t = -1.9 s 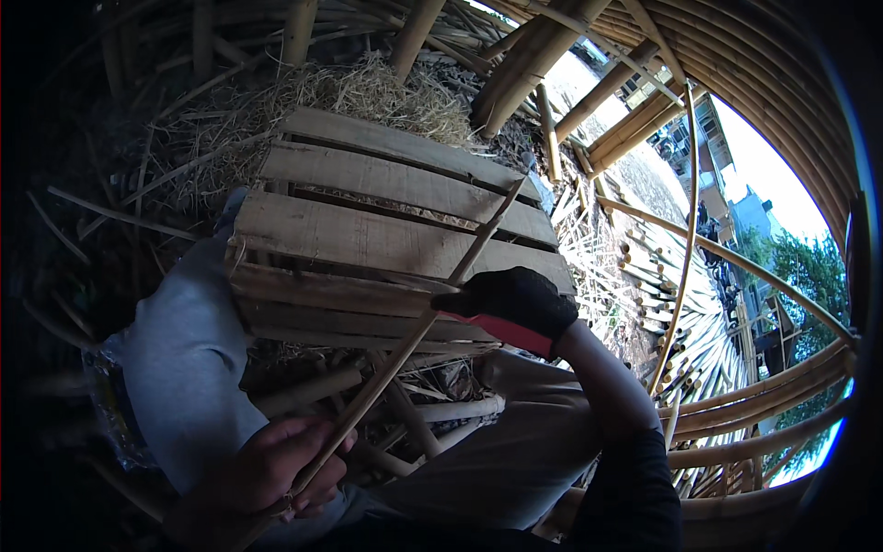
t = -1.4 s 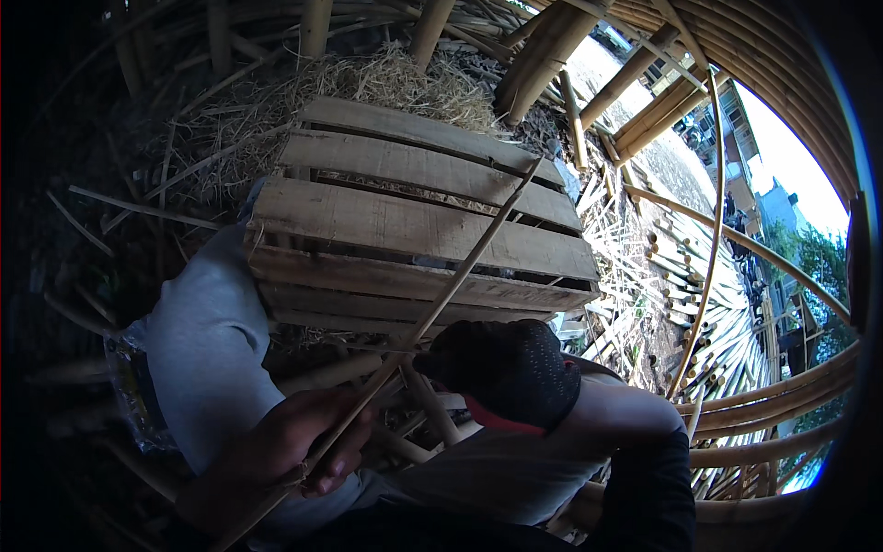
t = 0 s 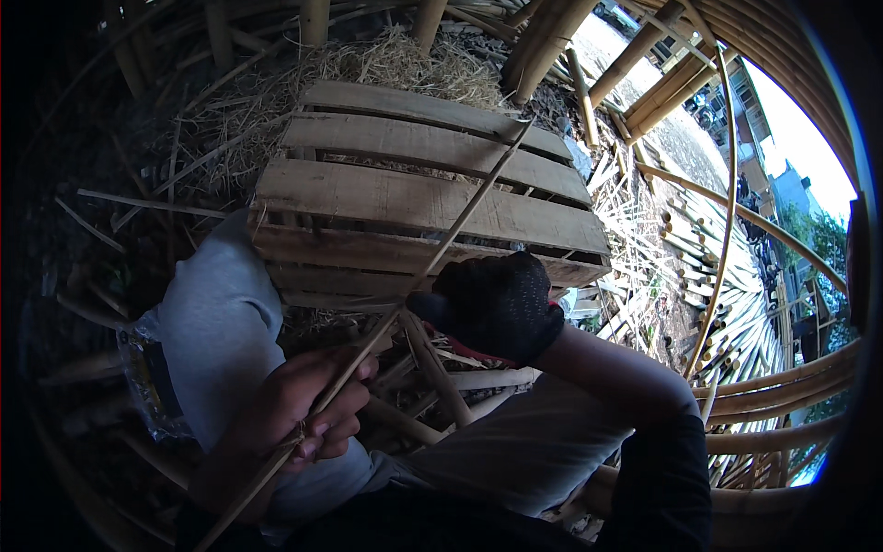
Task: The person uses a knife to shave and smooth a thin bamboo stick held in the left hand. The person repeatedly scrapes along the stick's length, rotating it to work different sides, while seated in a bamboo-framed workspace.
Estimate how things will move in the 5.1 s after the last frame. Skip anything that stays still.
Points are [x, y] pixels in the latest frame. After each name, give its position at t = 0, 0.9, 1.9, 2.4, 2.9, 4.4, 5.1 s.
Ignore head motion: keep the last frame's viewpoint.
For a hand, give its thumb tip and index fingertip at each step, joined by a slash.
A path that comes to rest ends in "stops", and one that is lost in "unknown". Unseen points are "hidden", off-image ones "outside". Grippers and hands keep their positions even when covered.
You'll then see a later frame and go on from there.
thin bamboo stick: [384, 326] [389, 324] [397, 320] [372, 318] [371, 323] [403, 322] [410, 307]
knife with a pink handle: [408, 302] [459, 236] [481, 215] [419, 266] [438, 253] [492, 205] [461, 230]
left hand: [346, 352]/[367, 376] [341, 351]/[360, 384] [340, 359]/[361, 390] [313, 344]/[334, 368] [325, 347]/[337, 368] [335, 369]/[355, 395] [327, 361]/[342, 392]
right hand: [419, 312]/[431, 306] [468, 239]/[473, 222] [490, 200]/[499, 225] [437, 260]/[450, 266] [449, 229]/[473, 274] [502, 199]/[523, 243] [478, 219]/[489, 268]

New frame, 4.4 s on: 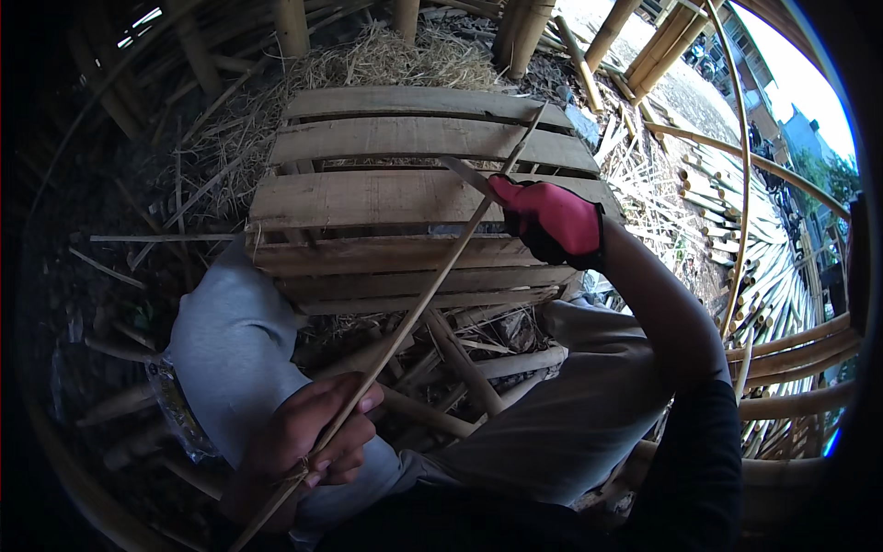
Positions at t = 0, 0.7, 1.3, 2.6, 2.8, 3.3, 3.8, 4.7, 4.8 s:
thin bamboo stick: [406, 324] [411, 308] [402, 309] [394, 304] stops
knife with a pink handle: [488, 189] [458, 220] [462, 205] [461, 196] [418, 243] [408, 262] [397, 287] [386, 306] [451, 219]
left hand: [343, 378]/[363, 403] [333, 371]/[350, 401] [324, 374]/[344, 401] [320, 374]/[339, 392] [318, 373]/[334, 391] [318, 377]/[334, 395] [324, 375]/[342, 395] [318, 370]/[337, 388] [323, 370]/[341, 387]
right hand: [498, 181]/[527, 224] [474, 206]/[494, 255] [469, 198]/[488, 251] [468, 216]/[470, 256] [440, 231]/[455, 282] [420, 259]/[436, 293] [421, 270]/[441, 323] [429, 303]/[425, 333] [459, 247]/[446, 284]

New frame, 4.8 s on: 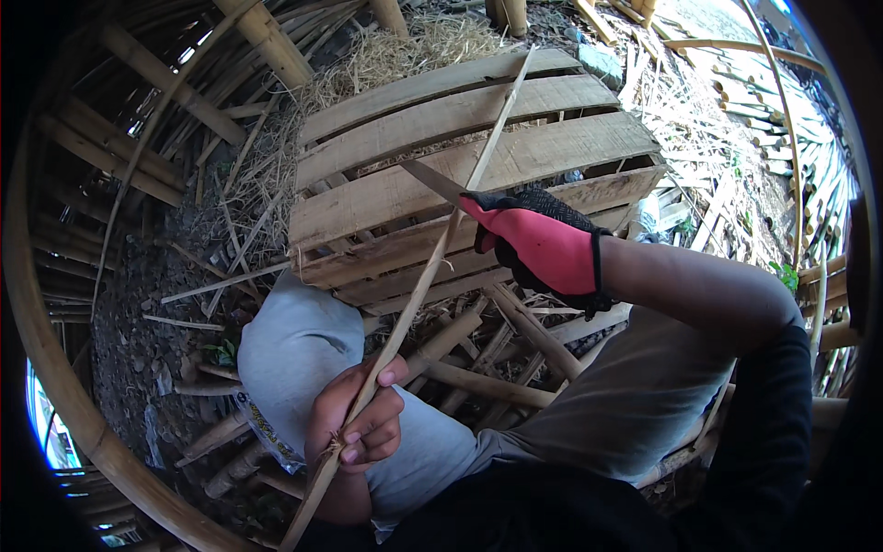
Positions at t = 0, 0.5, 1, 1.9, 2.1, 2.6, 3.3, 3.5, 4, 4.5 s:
knife with a pink handle: [462, 196] [426, 199] [429, 221] [438, 248] [471, 190] [479, 158] [448, 201] [440, 228] [438, 231] [436, 236]
right hand: [477, 221]/[476, 260] [444, 230]/[446, 227] [426, 243]/[436, 216] [463, 225]/[485, 255] [480, 214]/[488, 232] [482, 198]/[493, 225] [476, 217]/[487, 242] [445, 236]/[468, 255] [456, 234]/[476, 256] [455, 256]/[475, 287]

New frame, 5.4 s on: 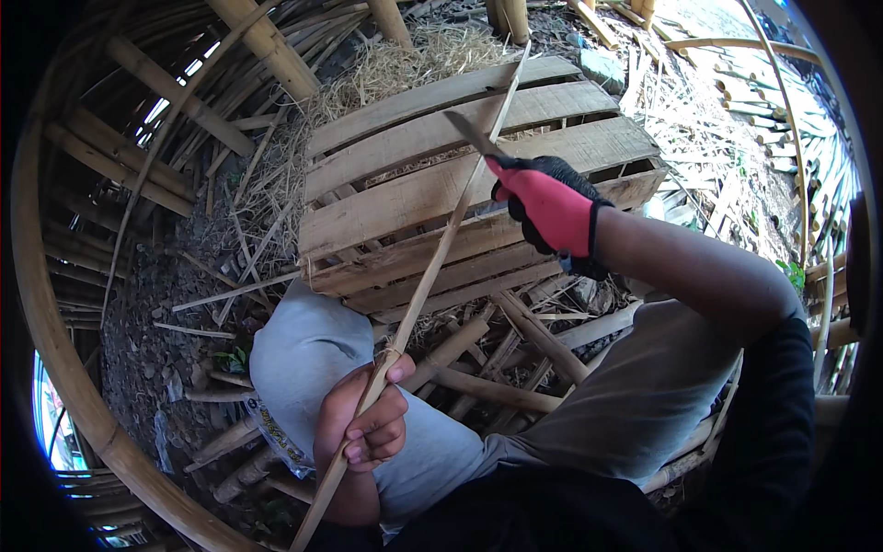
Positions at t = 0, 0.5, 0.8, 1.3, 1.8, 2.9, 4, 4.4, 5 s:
knife with a pink handle: [491, 150] [485, 158] [493, 165] [484, 149] [479, 156] [456, 200] [431, 261] [412, 316] [414, 317]
left hand: [375, 368]/[391, 378] [378, 364]/[392, 372] [378, 359]/[394, 366] [381, 350]/[395, 359] [377, 355]/[390, 362] [383, 358]/[396, 365] [389, 351]/[408, 362] stops
right hand: [493, 168]/[496, 204] [487, 173]/[496, 213] [497, 183]/[499, 216] [497, 165]/[496, 197] [495, 181]/[491, 214] [463, 212]/[471, 253] [425, 293]/[455, 330] [425, 311]/[453, 352] [425, 329]/[461, 366]

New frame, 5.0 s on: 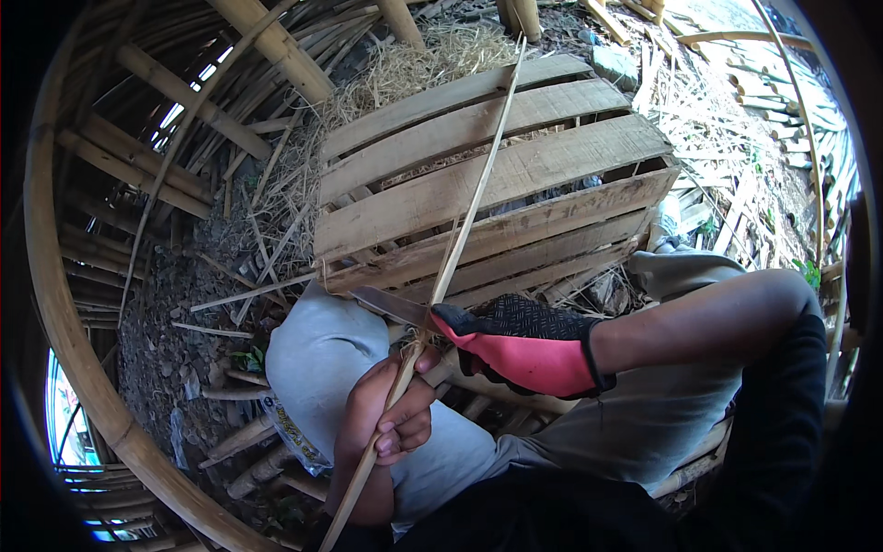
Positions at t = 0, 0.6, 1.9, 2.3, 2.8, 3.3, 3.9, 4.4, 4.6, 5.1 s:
thin bamboo stick: [439, 291] [440, 283] [452, 281] [450, 285] [452, 294] [431, 296] [424, 308] [428, 306] stops
knife with a pink handle: [425, 317] [432, 204] [406, 300] [408, 308] [424, 311] [451, 123] [461, 205] [433, 278] [422, 315] [421, 318]
left hand: [400, 355]/[420, 366] [394, 348]/[417, 363] [414, 348]/[438, 359] [413, 347]/[436, 358] [418, 347]/[440, 364] [405, 349]/[417, 356] [405, 352]/[412, 358] [405, 353]/[414, 363] [409, 353]/[417, 368] [408, 349]/[422, 362]
right hand: [435, 329]/[471, 366] [441, 235]/[420, 269] [429, 345]/[423, 323] [452, 336]/[444, 321] [472, 336]/[450, 343] [465, 112]/[462, 174] [480, 214]/[502, 247] [454, 267]/[482, 289] [439, 306]/[468, 315] [422, 327]/[445, 337]

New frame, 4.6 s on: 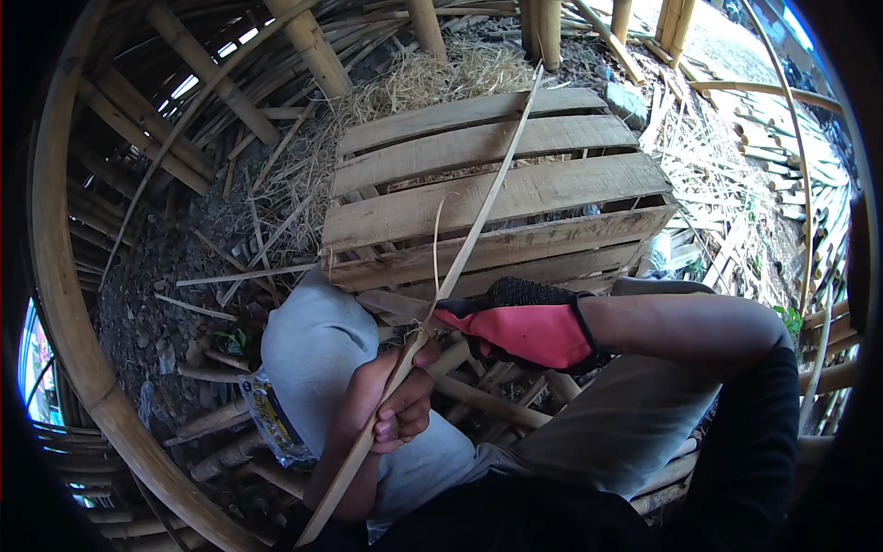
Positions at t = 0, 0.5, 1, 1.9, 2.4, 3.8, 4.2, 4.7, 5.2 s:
thin bamboo stick: [436, 305] [441, 304] [447, 296] [423, 289] [426, 296] [421, 298] [418, 293] [430, 298] [442, 292]
knife with a pink handle: [429, 312] [427, 315] [432, 261] [478, 199] [436, 263] [441, 270] [500, 162] [452, 245] [478, 180]
left hand: [410, 348]/[419, 362] [410, 344]/[424, 357] [413, 336]/[432, 352] [384, 340]/[398, 363] [392, 341]/[406, 369] [398, 342]/[410, 356] [389, 344]/[397, 361] [404, 344]/[417, 367] [414, 336]/[428, 359]
right hand: [448, 305]/[471, 318] [428, 323]/[446, 337] [442, 270]/[451, 259] [492, 218]/[498, 236] [447, 267]/[481, 310] [459, 270]/[475, 254] [517, 170]/[513, 174] [462, 260]/[472, 248] [485, 193]/[493, 191]

